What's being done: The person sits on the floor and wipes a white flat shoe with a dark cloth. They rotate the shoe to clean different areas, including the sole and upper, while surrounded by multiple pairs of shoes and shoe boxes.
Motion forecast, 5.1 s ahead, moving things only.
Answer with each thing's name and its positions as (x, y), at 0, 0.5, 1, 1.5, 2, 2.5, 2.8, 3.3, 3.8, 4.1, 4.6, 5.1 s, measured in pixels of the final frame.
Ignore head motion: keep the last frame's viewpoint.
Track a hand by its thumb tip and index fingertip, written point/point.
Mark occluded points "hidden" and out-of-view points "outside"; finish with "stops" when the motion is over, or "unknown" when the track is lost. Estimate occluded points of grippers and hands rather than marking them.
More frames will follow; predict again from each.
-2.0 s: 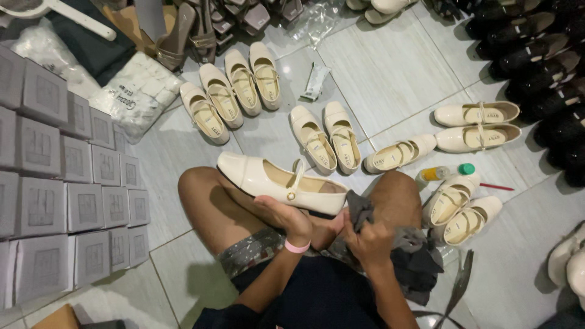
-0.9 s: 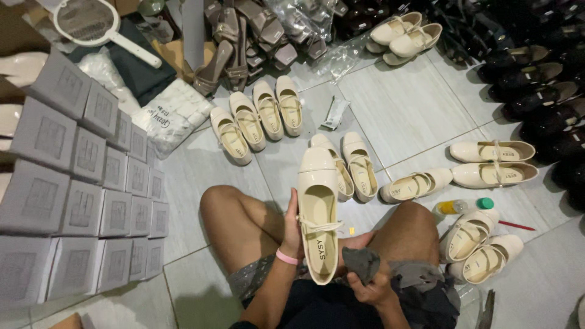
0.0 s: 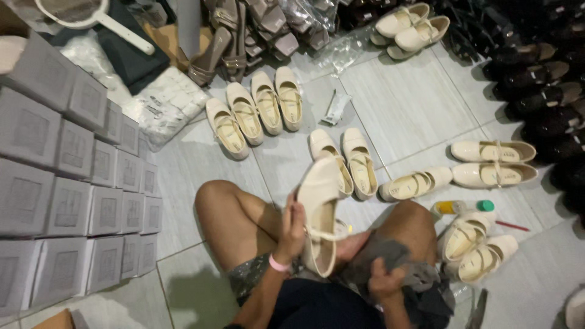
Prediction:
cream Mary Jane flat shoe: (319, 215) (300, 185) stops
cream Mary Jane flat shoe: (416, 184) (416, 184) (424, 177) (415, 163) (395, 180) (373, 184) (382, 188) (391, 202) (395, 210) (396, 208) (403, 222) (399, 220)
dark grey cloth: (393, 265) (460, 258) (449, 237) (457, 239) (453, 220) (438, 211) (439, 238) (408, 247) (430, 229) (432, 230) (418, 248) (431, 242)
small bottle with green cap and yellow label: (463, 207) (463, 207) (475, 196) (492, 203) (503, 186) (447, 180) (464, 168) stops
left hand: (295, 204)/(301, 187) (286, 172)/(262, 168) (404, 184)/(395, 168) (388, 174)/(391, 160) (372, 196)/(378, 162) (356, 191)/(374, 176) (372, 204)/(378, 180) (382, 224)/(383, 185) (384, 229)/(389, 195) (382, 231)/(384, 190) (384, 229)/(390, 197) (374, 234)/(383, 200)
right hand: (380, 255)/(379, 246) (479, 223)/(493, 232) (463, 201)/(479, 205) (517, 215)/(513, 224) (512, 197)/(495, 184) (448, 179)/(457, 186) (431, 222)/(434, 214) (390, 248)/(409, 254) (418, 226)/(434, 227) (414, 235)/(430, 238) (431, 255)/(442, 244) (428, 243)/(447, 246)

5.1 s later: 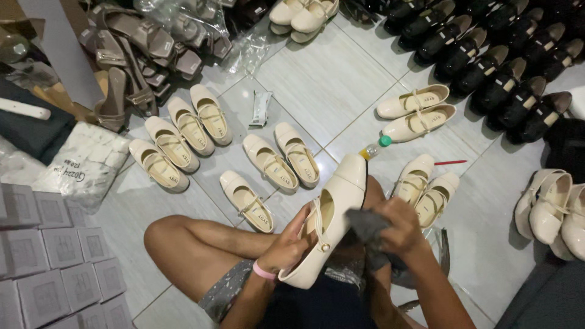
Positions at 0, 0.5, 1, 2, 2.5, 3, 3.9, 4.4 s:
cream Mary Jane flat shoe: (327, 221) (332, 226) (335, 229) (334, 241) (325, 252) (326, 251) (330, 283) (324, 244)
dark grey cloth: (368, 230) (370, 232) (376, 214) (380, 207) (358, 242) (357, 222) (374, 220) (349, 254)
left hand: (317, 238)/(320, 201) (312, 235)/(313, 198) (313, 236)/(313, 203) (319, 280)/(319, 211) (325, 289)/(315, 211) (305, 277)/(315, 211) (323, 323)/(315, 274) (316, 289)/(302, 250)
right hand: (366, 232)/(383, 231) (360, 236)/(382, 232) (370, 217)/(380, 213) (367, 204)/(382, 193) (356, 247)/(364, 232) (353, 232)/(361, 227) (354, 241)/(365, 236) (353, 264)/(357, 252)

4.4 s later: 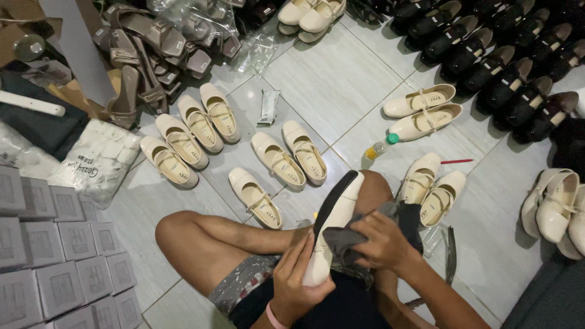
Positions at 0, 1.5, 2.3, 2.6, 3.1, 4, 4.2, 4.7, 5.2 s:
cream Mary Jane flat shoe: (331, 228) (310, 195) (305, 195) (307, 198) (308, 200) (329, 187) (297, 192) (263, 181) (317, 177)
dark grey cloth: (356, 238) (378, 226) (379, 224) (393, 191) (382, 178) (399, 185) (398, 189) (394, 194) (392, 190)
small bottle with green cap and yellow label: (381, 146) (381, 146) (381, 146) (381, 146) (390, 141) (414, 134) (419, 142) (407, 151) (407, 153)
left hand: (324, 273)/(310, 234) (291, 216)/(319, 210) (287, 212)/(321, 208) (280, 217)/(307, 221) (286, 208)/(316, 208) (310, 222)/(296, 168) (292, 199)/(280, 150) (244, 179)/(264, 185) (317, 176)/(312, 161)
right hand: (360, 248)/(365, 236) (322, 247)/(333, 237) (352, 221)/(357, 212) (399, 152)/(420, 148) (388, 143)/(402, 140) (443, 139)/(448, 152) (431, 135)/(458, 143) (411, 145)/(428, 145) (412, 151)/(430, 150)

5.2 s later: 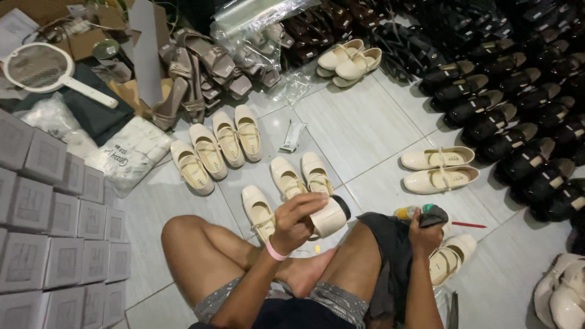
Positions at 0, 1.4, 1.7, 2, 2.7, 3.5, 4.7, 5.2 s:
cream Mary Jane flat shoe: (325, 216) (343, 214) (349, 246) (346, 249) (338, 247) (350, 265) (368, 260) (358, 257)
dark grey cloth: (393, 247) (363, 246) (377, 252) (395, 268) (393, 268) (392, 288) (402, 287) (399, 294)
left hand: (325, 215)/(324, 200) (307, 221)/(334, 201) (338, 226)/(350, 226) (337, 211)/(363, 228) (323, 207)/(338, 214) (320, 288)/(340, 278) outside/(372, 285) (371, 324)/(365, 304)
right hand: (418, 212)/(435, 215) (345, 248)/(356, 240) (368, 259)/(378, 253) (366, 260)/(371, 254) (357, 273)/(359, 260) outside/(363, 328) outside (388, 325)/outside

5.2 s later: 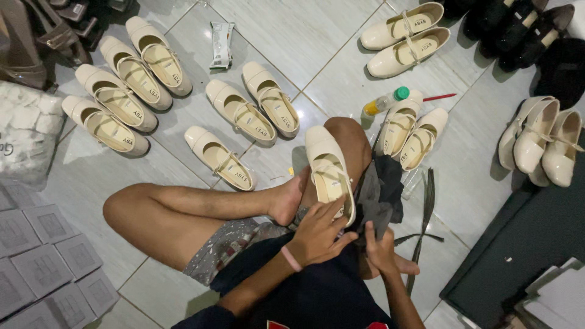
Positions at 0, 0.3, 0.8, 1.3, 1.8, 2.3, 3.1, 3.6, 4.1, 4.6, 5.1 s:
cream Mary Jane flat shoe: (329, 175) (333, 169) (343, 171) (329, 168) (321, 166) (315, 188) (311, 188) (315, 191) (235, 171) (189, 183) (180, 159)
dark grey cloth: (377, 196) (375, 190) (381, 180) (381, 187) (381, 186) (385, 196) (385, 203) (389, 207) (369, 198) (352, 181) (350, 191)
left hand: (355, 237)/(346, 219) (375, 246)/(353, 216) (378, 253)/(360, 214) (375, 256)/(361, 213) (371, 257)/(350, 223) (341, 212)/(333, 199) (295, 216)/(317, 186) (285, 214)/(311, 180) (253, 218)/(227, 179) (207, 203)/(194, 193) (219, 196)/(235, 188)
right hand: (370, 221)/(365, 225) (359, 203)/(360, 204) (346, 195)/(353, 189) (346, 198)/(346, 190) (341, 188)/(339, 181) (395, 207)/(385, 203) (359, 228)/(365, 225) (359, 222)/(356, 225) (359, 180)/(355, 184) (329, 162)/(326, 163) (324, 166)/(321, 169)

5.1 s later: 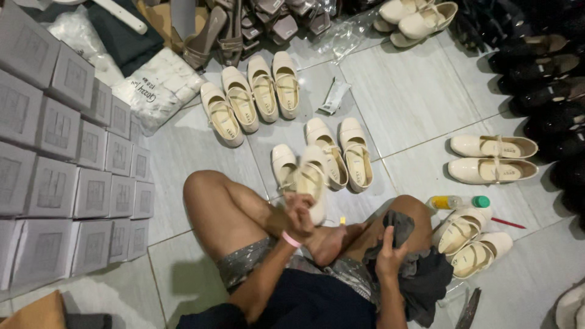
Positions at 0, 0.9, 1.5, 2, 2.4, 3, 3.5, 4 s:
cream Mary Jane flat shoe: (311, 183) (259, 202) (286, 175) (303, 155) (310, 169) stops
dark grey cloth: (411, 260) (381, 256) (374, 249) (449, 266) (464, 264) (472, 296) outside (490, 302)
small bottle with green cap and yellow label: (458, 202) (458, 202) (458, 202) (458, 202) (458, 202) (515, 286) outside (555, 313)
cream Mary Jane flat shoe: (462, 230) (462, 230) (462, 230) (462, 230) (462, 230) (462, 230) (468, 225) (396, 152)
cream Mary Jane flat shoe: (481, 254) (481, 254) (481, 254) (481, 254) (481, 254) (481, 254) (481, 253) (426, 161)
left hand: (303, 205)/(313, 206) (255, 256)/(269, 245) (293, 205)/(298, 204) (323, 183)/(321, 185) (368, 209)/(367, 203) (466, 247)/(465, 243) (489, 252)/(485, 242) (432, 162)/(415, 147)
right hand: (390, 228)/(385, 230) (301, 207)/(316, 197) (305, 190)/(309, 184) (518, 266)/(507, 270) (491, 231)/(505, 233) (544, 308)/(542, 300) outside outside

